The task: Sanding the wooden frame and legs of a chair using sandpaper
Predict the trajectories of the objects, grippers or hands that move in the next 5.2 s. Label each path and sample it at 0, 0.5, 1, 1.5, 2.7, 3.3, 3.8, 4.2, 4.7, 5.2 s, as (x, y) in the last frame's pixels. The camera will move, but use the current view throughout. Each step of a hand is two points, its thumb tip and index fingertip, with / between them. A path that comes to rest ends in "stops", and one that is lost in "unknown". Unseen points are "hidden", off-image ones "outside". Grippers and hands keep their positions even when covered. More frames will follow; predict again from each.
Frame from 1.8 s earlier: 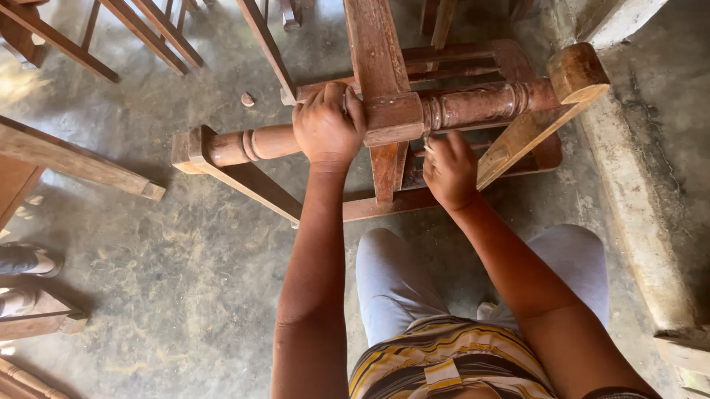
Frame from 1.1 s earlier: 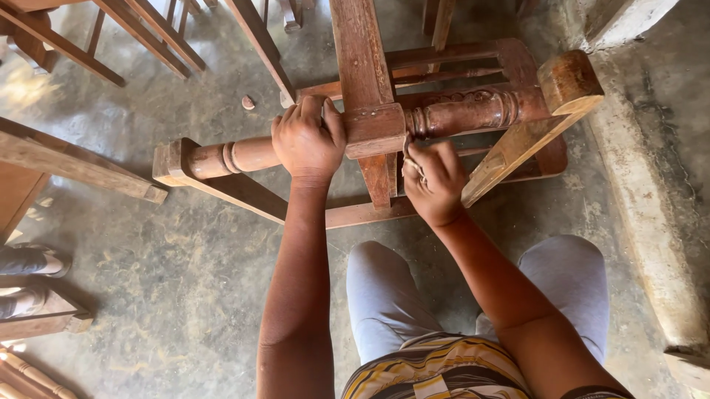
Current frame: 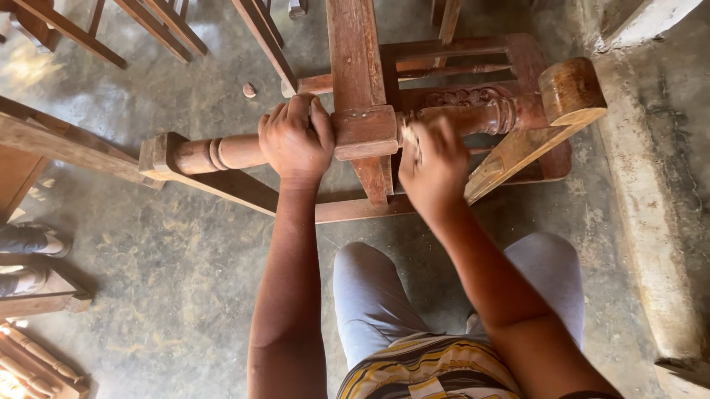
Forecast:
worn maroon sandpaper piece: (410, 136) (408, 102) (412, 102) (409, 90) (414, 186) (425, 91) (414, 92) (413, 97) (419, 130) (410, 101)
left hand: (315, 102)/(315, 110) (308, 105)/(310, 115) (308, 108)/(310, 115) (307, 108)/(311, 117) (302, 113)/(303, 120) stops
right hand: (413, 129)/(411, 129) (414, 108)/(414, 95) (415, 110)/(422, 103) (424, 99)/(422, 104) (430, 192)/(428, 196) (429, 105)/(425, 99) (421, 95)/(422, 98) (429, 97)/(423, 95) (428, 134)/(426, 132) (425, 105)/(422, 98)

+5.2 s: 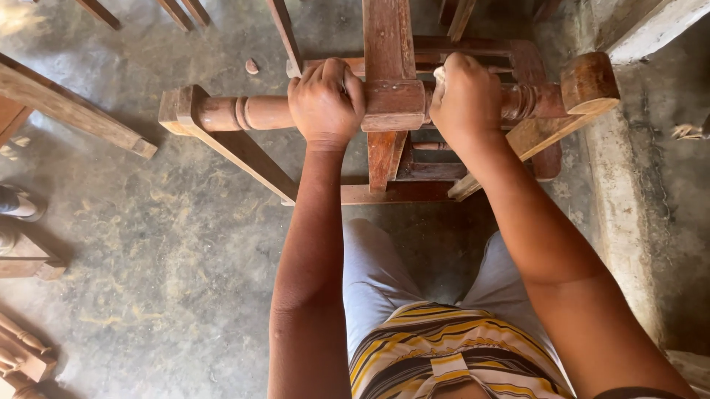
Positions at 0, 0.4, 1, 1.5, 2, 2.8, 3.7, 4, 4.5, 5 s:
worn maroon sandpaper piece: (439, 76) (438, 138) (440, 85) (459, 165) (443, 115) (425, 157) (425, 143) (423, 150) (435, 139) (418, 100)
right hand: (452, 82)/(452, 75) (445, 129)/(440, 136) (453, 88)/(452, 83) (450, 158)/(456, 148) (445, 104)/(447, 108) (432, 135)/(427, 125) (425, 121)/(427, 123) (435, 126)/(437, 128) (448, 94)/(442, 99) (444, 91)/(435, 94)

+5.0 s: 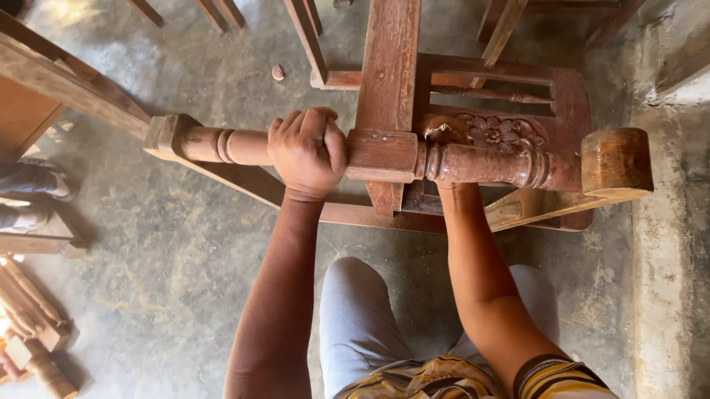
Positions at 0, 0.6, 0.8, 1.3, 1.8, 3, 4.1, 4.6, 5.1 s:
worn maroon sandpaper piece: (436, 132) (429, 206) (435, 190) (437, 204) (434, 191) (440, 187) (445, 206) (436, 141) (430, 137)
left hand: (328, 117)/(333, 125) (326, 125)/(330, 133) (324, 125)/(328, 131) (331, 133)/(332, 136) (322, 132)/(324, 135) (325, 137)/(330, 141) (320, 131)/(323, 136) (314, 135)/(316, 137) (316, 134)/(318, 138)
right hand: (465, 126)/(456, 127) (433, 183)/(436, 181) (432, 171)/(436, 173) (444, 184)/(447, 183) (433, 166)/(440, 168) (443, 158)/(441, 161) (442, 186)/(439, 182) (437, 149)/(434, 145) (439, 141)/(440, 135)

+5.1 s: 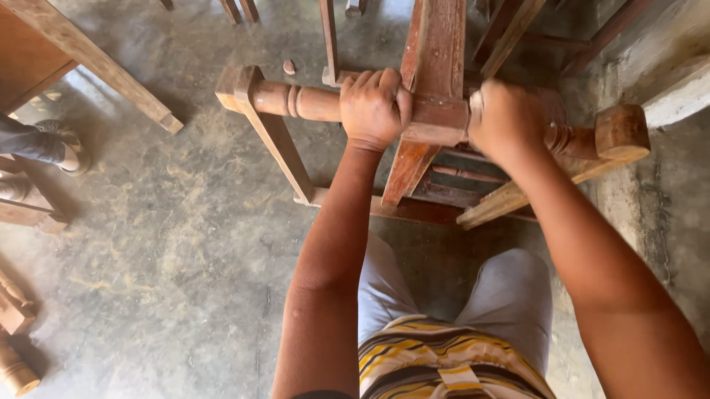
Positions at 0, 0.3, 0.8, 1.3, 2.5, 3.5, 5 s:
worn maroon sandpaper piece: (476, 105) (473, 128) (440, 168) (465, 118) (533, 178) (506, 212) (505, 200)
left hand: (394, 83)/(395, 86) (395, 82)/(394, 86) (394, 85)/(395, 89) (397, 85)/(398, 89) (513, 177)/(521, 167) (482, 214)/(476, 167) (509, 205)/(514, 194)
right hand: (484, 109)/(485, 104) (488, 131)/(484, 136) (455, 170)/(453, 169) (469, 114)/(477, 115) (533, 177)/(536, 161) (523, 205)/(523, 189) (507, 203)/(508, 202)

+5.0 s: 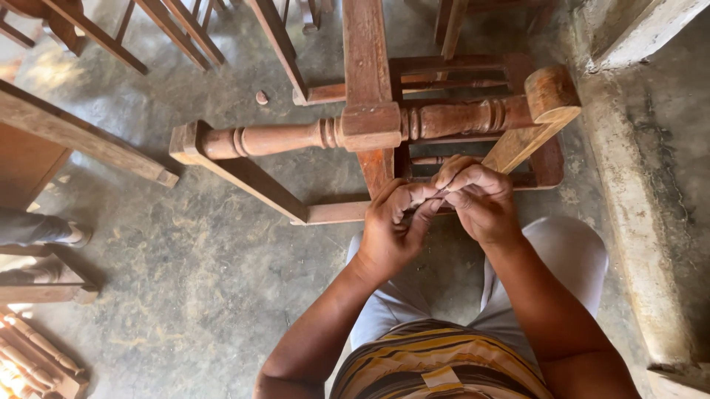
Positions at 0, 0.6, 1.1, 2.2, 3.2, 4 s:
worn maroon sandpaper piece: (439, 193) (444, 164) (444, 176) (441, 150) (415, 195) (407, 196)
left hand: (437, 199)/(438, 188) (422, 170)/(422, 168) (429, 177)/(423, 169) (332, 122)/(345, 129) (405, 187)/(405, 161) (410, 180)/(409, 165)
right hand: (448, 193)/(450, 192) (451, 192)/(459, 112) (437, 169)/(433, 163) (439, 134)/(438, 126) (420, 190)/(413, 162) (420, 184)/(420, 193)

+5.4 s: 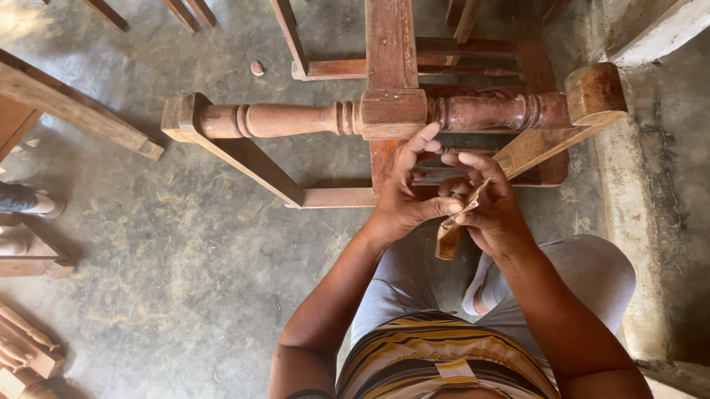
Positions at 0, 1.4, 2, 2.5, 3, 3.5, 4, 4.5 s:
worn maroon sandpaper piece: (457, 216) (447, 94) (440, 103) (442, 98) (431, 138) (458, 85) (462, 84) (456, 81)
left hand: (462, 206)/(433, 125) (304, 68)/(274, 38) (303, 70)/(277, 43) (303, 70)/(280, 47) (303, 71)/(284, 53) (303, 70)/(284, 53) stops
right hand: (456, 221)/(464, 156) (451, 74)/(451, 81) (446, 81)/(446, 99) (454, 72)/(451, 90) (441, 120)/(440, 122) (454, 78)/(449, 61) (459, 82)/(453, 64) (449, 77)/(442, 68)

